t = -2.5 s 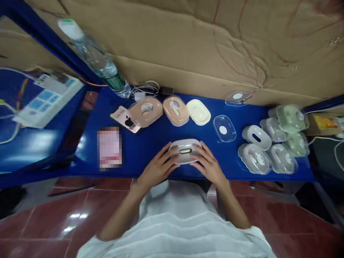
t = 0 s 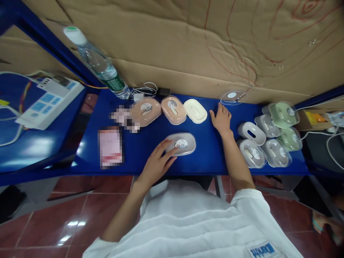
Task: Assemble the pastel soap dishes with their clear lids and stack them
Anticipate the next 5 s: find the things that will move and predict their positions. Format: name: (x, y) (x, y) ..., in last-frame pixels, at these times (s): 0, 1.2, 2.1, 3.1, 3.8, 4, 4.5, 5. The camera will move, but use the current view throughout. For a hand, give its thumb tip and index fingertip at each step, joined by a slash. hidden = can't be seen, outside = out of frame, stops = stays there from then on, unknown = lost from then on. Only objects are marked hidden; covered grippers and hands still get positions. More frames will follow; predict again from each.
smartphone with pink lit screen: (111, 147) (111, 147) (111, 147) (111, 147) (110, 145) (109, 144) (105, 143) (200, 82)
grey soap dish shell: (180, 145) (160, 134) stops
clear soap dish lid: (181, 143) (161, 132) stops
grey soap dish shell: (252, 133) (237, 125) (195, 146) (187, 147) stops
cream soap dish tray: (195, 110) (187, 148) (181, 151) hidden hidden hidden hidden hidden
left hand: (174, 157)/(179, 148) (174, 163)/(183, 158) (192, 161)/(183, 151) (122, 154)/(115, 144) (118, 153)/(104, 144) (126, 148)/(95, 140) (122, 150)/(86, 136) (207, 100)/(192, 75)
right hand: (212, 110)/(220, 102) (223, 131)/(229, 122) (201, 163)/(198, 152) (236, 117)/(240, 103) (240, 107)/(244, 94) (240, 104)/(244, 89) (225, 118)/(231, 95) unknown

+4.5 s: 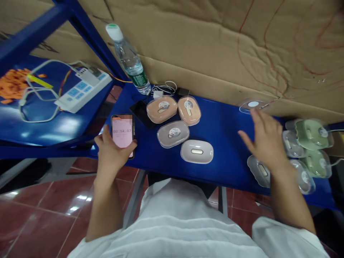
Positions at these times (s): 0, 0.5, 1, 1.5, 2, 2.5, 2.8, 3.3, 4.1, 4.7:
smartphone with pink lit screen: (123, 133) (223, 87) (213, 91) (213, 86) (215, 89) stops
clear soap dish lid: (253, 106) (253, 106) (253, 106) (253, 106) (253, 106) (238, 122) (238, 125) (210, 152) (203, 154) (201, 155)
left hand: (136, 142)/(108, 125) (228, 107)/(217, 80) (219, 100)/(208, 82) (213, 99)/(206, 78) (203, 105)/(206, 81) (192, 166)/(201, 160) (185, 163)/(195, 159) (193, 162)/(200, 150) (190, 167)/(195, 154) (190, 167)/(191, 161)

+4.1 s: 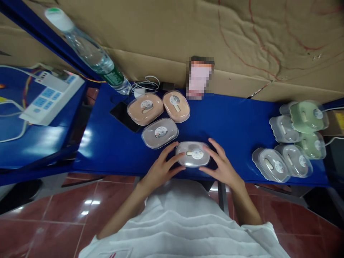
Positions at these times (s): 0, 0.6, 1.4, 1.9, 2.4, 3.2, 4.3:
grey soap dish shell: (160, 134) (160, 134) (160, 134) (160, 134) (160, 134) (182, 149) (201, 144)
clear soap dish lid: (161, 132) (161, 132) (161, 132) (161, 132) (161, 132) (179, 142) (167, 139)
grey soap dish shell: (192, 154) (193, 154) (195, 153) (194, 153) (195, 145) (201, 126) (201, 126)
clear soap dish lid: (195, 153) (194, 153) (197, 151) (195, 152) (197, 144) (203, 124) (203, 124)
grey soap dish shell: (271, 165) (271, 165) (271, 165) (271, 165) (271, 165) (224, 145) (229, 128)
clear soap dish lid: (274, 165) (274, 165) (274, 165) (274, 165) (274, 165) (228, 143) (248, 106)
left hand: (183, 167)/(186, 154) (184, 167)/(184, 162) (184, 167)/(188, 160) (184, 167)/(187, 160) (181, 160)/(186, 156) (179, 152)/(175, 140) (190, 156)/(194, 148)
right hand: (200, 167)/(201, 148) (198, 167)/(196, 158) (203, 165)/(204, 154) (200, 166)/(201, 155) (201, 159)/(201, 147) (229, 144)/(233, 132) (224, 145)/(223, 135)

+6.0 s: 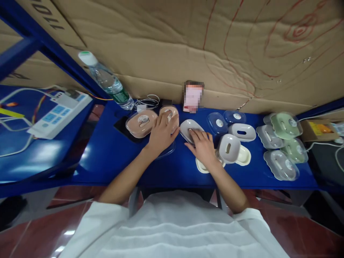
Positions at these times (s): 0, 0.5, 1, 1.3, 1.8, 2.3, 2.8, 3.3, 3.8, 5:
grey soap dish shell: (191, 130) (210, 119) (214, 124) stops
cream soap dish tray: hidden (192, 134) (193, 128) (219, 120) (227, 112) stops
pink soap dish shell: (169, 117) (166, 119) (166, 117) (168, 117) (167, 120) (169, 131) (204, 118) (180, 123) (217, 107) (251, 128)
clear soap dish lid: (169, 114) (165, 115) (164, 113) (165, 111) (163, 113) (169, 116) (184, 132) (190, 133) (196, 135) (192, 134)
cream soap dish tray: hidden hidden hidden hidden hidden hidden (201, 124) (184, 130) (186, 129) (198, 134)
left hand: (179, 127)/(177, 115) (178, 129)/(172, 114) (176, 126)/(169, 111) (175, 126)/(170, 112) (163, 118)/(169, 112) (160, 113)/(172, 118) (187, 140)/(187, 128) (187, 142)/(170, 113) (183, 140)/(178, 118) (187, 145)/(193, 140)
right hand: (188, 140)/(190, 132) (210, 129)/(209, 124) (194, 140)/(195, 138) (219, 132)/(220, 127) (177, 130)/(174, 109) (180, 132)/(169, 124) (202, 124)/(206, 119) (172, 132)/(178, 124) (209, 118)/(208, 108) (192, 144)/(186, 125)

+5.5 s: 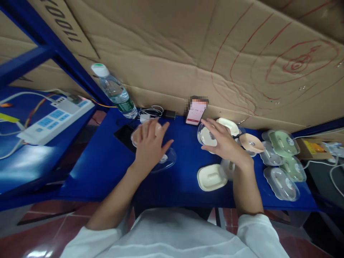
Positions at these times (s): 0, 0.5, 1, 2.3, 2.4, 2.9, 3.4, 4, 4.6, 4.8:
clear soap dish lid: (163, 160) (163, 160) (163, 160) (167, 174) (167, 172) (157, 175) (163, 175) (145, 182) (163, 119) (163, 119)
clear soap dish lid: (206, 134) (181, 153) hidden (187, 168) (187, 168) (187, 168) (187, 168) (187, 168) (190, 162) (191, 161)
pink soap dish shell: (145, 135) (162, 136) (165, 136) (172, 139) (172, 137) (169, 180) (178, 187) (176, 145) (177, 131) (177, 131)
clear soap dish lid: (146, 130) (158, 127) (163, 132) (157, 129) stops
left hand: (174, 142)/(175, 129) (164, 132)/(159, 120) (164, 133)/(164, 123) (165, 185)/(169, 173) (165, 186)/(169, 174) (166, 187)/(165, 170) (165, 185)/(165, 169) (149, 192)/(140, 179) (164, 128)/(164, 111) (167, 126)/(165, 113)
right hand: (200, 148)/(196, 123) (179, 155)/(172, 146) (163, 156)/(160, 144) (163, 154)/(163, 145) (162, 154)/(163, 144) (154, 197)/(152, 178) (163, 205)/(164, 194) (164, 170)/(162, 149) (190, 187)/(182, 171) (190, 187)/(185, 175)

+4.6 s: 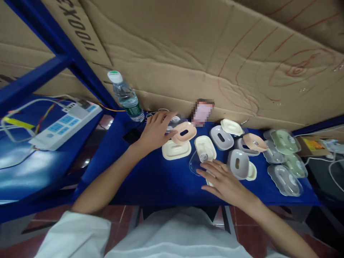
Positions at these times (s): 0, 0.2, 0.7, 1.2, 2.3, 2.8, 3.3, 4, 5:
grey soap dish shell: (238, 163) (238, 163) (238, 163) (238, 163) (235, 138) (224, 127) stops
cream soap dish tray: (212, 181) (212, 181) (212, 181) (215, 178) (205, 137) stops
clear soap dish lid: (199, 162) (199, 161) (200, 146) stops
grey soap dish shell: (284, 180) (284, 180) (284, 180) (284, 180) (284, 180) (284, 180) (284, 180) (262, 188) (186, 182)
clear soap dish lid: (288, 179) (288, 179) (288, 179) (288, 179) (288, 179) (288, 179) (288, 179) (266, 189) (205, 146)
left hand: (175, 130)/(174, 114) (176, 128)/(173, 116) (182, 167)/(185, 152) (214, 190)/(216, 185) (190, 185)/(196, 179) (193, 184)/(199, 183) (204, 196)/(210, 195) (210, 196)/(214, 195) (181, 198)/(180, 185)
right hand: (201, 185)/(194, 171) (201, 186)/(195, 174) (215, 163)/(203, 155) (241, 185)/(245, 176) (243, 145)/(239, 142) (257, 156)/(259, 149) (263, 154)/(268, 146) (263, 196)/(276, 182) (198, 151)/(199, 135)

